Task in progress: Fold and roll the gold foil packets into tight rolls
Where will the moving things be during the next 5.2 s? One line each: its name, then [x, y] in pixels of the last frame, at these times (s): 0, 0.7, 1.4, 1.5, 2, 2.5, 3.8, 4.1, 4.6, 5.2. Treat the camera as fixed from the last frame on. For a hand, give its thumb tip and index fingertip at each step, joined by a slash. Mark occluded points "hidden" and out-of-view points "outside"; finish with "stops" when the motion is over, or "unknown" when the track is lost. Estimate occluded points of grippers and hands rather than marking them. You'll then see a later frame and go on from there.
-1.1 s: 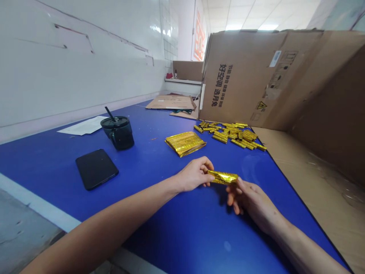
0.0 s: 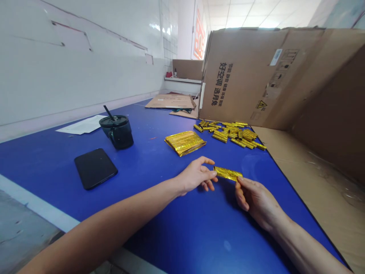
gold foil packet: [228, 174] [223, 177] [224, 179] [223, 178] [223, 177] [220, 181] [220, 186] [221, 185] [209, 181] [216, 179]
left hand: [219, 173]/[216, 166] [215, 181]/[220, 168] [211, 174]/[220, 171] [210, 169]/[219, 169] [214, 172]/[216, 170] [221, 188]/[223, 174] [217, 175]/[210, 177] [217, 175]/[211, 175] [209, 178]/[207, 181] [218, 183]/[221, 179]
right hand: [237, 177]/[236, 189] [236, 176]/[232, 192] [232, 181]/[230, 194] [231, 182]/[229, 195] [232, 180]/[226, 196] [225, 187]/[226, 201] [222, 194]/[225, 205] [222, 192]/[230, 208] [210, 222]/[201, 193] [209, 226]/[202, 191]

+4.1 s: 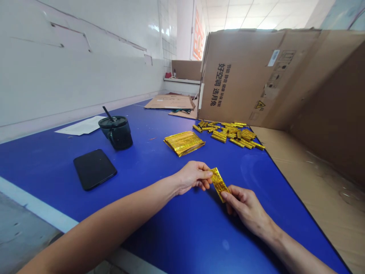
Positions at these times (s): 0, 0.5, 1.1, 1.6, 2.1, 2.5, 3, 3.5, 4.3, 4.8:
gold foil packet: [220, 185] [208, 180] [215, 179] [220, 178] [217, 179] [218, 179] [221, 179] [226, 177] [213, 176] [219, 178]
left hand: [215, 174]/[210, 175] [208, 178]/[206, 181] [217, 183]/[220, 179] [227, 222]/[222, 181] [226, 219]/[220, 181] [226, 222]/[220, 180] [228, 226]/[223, 182] unknown
right hand: [221, 191]/[228, 208] [209, 221]/[200, 193] [208, 226]/[201, 191] [225, 195]/[223, 176] [219, 201]/[218, 177] [217, 200]/[218, 178] [220, 199]/[222, 176] [216, 200]/[215, 178] [216, 203]/[217, 179] [218, 200]/[218, 178]

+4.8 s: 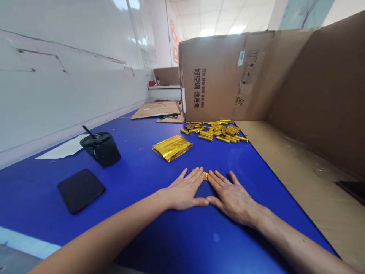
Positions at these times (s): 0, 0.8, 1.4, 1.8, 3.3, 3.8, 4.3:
gold foil packet: [206, 177] [207, 177] [201, 178] [194, 177] [197, 178] [203, 178] [204, 188]
left hand: [209, 203]/[207, 174] [218, 238]/[211, 190] [200, 201]/[198, 178] [231, 214]/[218, 173] [196, 204]/[195, 176] [206, 204]/[202, 174] [225, 258]/[206, 202]
right hand: [207, 198]/[207, 176] [208, 202]/[203, 180] [207, 199]/[206, 178] [210, 199]/[204, 178] [203, 201]/[201, 181] [207, 198]/[204, 179] [211, 190]/[208, 177]

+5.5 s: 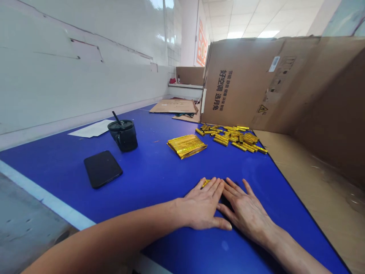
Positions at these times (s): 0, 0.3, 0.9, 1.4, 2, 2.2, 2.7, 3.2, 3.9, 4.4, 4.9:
gold foil packet: [206, 183] [214, 184] [209, 191] [212, 186] [217, 186] [218, 185] [217, 183] stops
right hand: [218, 204]/[215, 185] [218, 202]/[217, 187] [212, 210]/[209, 188] [217, 201]/[219, 184] [228, 188]/[222, 188] [232, 188]/[228, 187] [225, 192]/[222, 196] [226, 193]/[223, 194] [228, 191]/[225, 191] [227, 193]/[223, 196] [217, 202]/[212, 198]

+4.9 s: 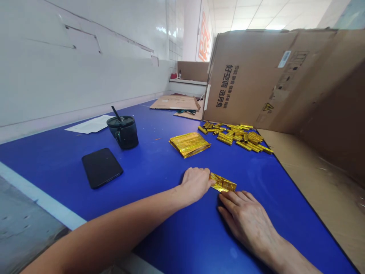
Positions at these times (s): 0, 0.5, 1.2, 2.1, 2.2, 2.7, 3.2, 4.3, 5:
gold foil packet: [223, 184] [222, 184] [223, 187] [223, 185] [223, 185] [224, 188] [226, 193] [227, 200] [230, 199]
left hand: [214, 181]/[207, 179] [218, 205]/[221, 192] [212, 193]/[219, 186] [212, 192]/[220, 184] [213, 192]/[220, 184] [217, 192]/[220, 185] [219, 194]/[232, 187] [222, 195]/[221, 192] [237, 187]/[224, 196]
right hand: [223, 205]/[218, 201] [224, 207]/[218, 200] [213, 227]/[210, 205] [209, 221]/[212, 196] [209, 226]/[212, 199] [206, 247]/[206, 208] [238, 191]/[231, 184] [234, 189]/[232, 193] [237, 188]/[243, 205]

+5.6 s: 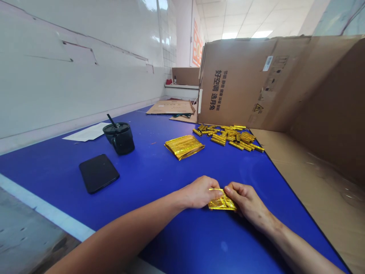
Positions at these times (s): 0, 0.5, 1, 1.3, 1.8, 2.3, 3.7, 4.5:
gold foil packet: [222, 200] [222, 197] [224, 190] [219, 194] stops
left hand: [223, 194]/[218, 198] [219, 188]/[216, 194] [216, 182]/[215, 186] [212, 185]/[213, 189] [211, 188]/[213, 191] [209, 195]/[209, 198] [210, 196]/[209, 198] [213, 199]/[212, 194]
right hand: [225, 187]/[230, 201] [226, 187]/[226, 195] [230, 182]/[230, 192] [227, 188]/[227, 194] [229, 193]/[226, 196] [232, 199]/[229, 207] [232, 194]/[226, 200] [228, 199]/[225, 203]

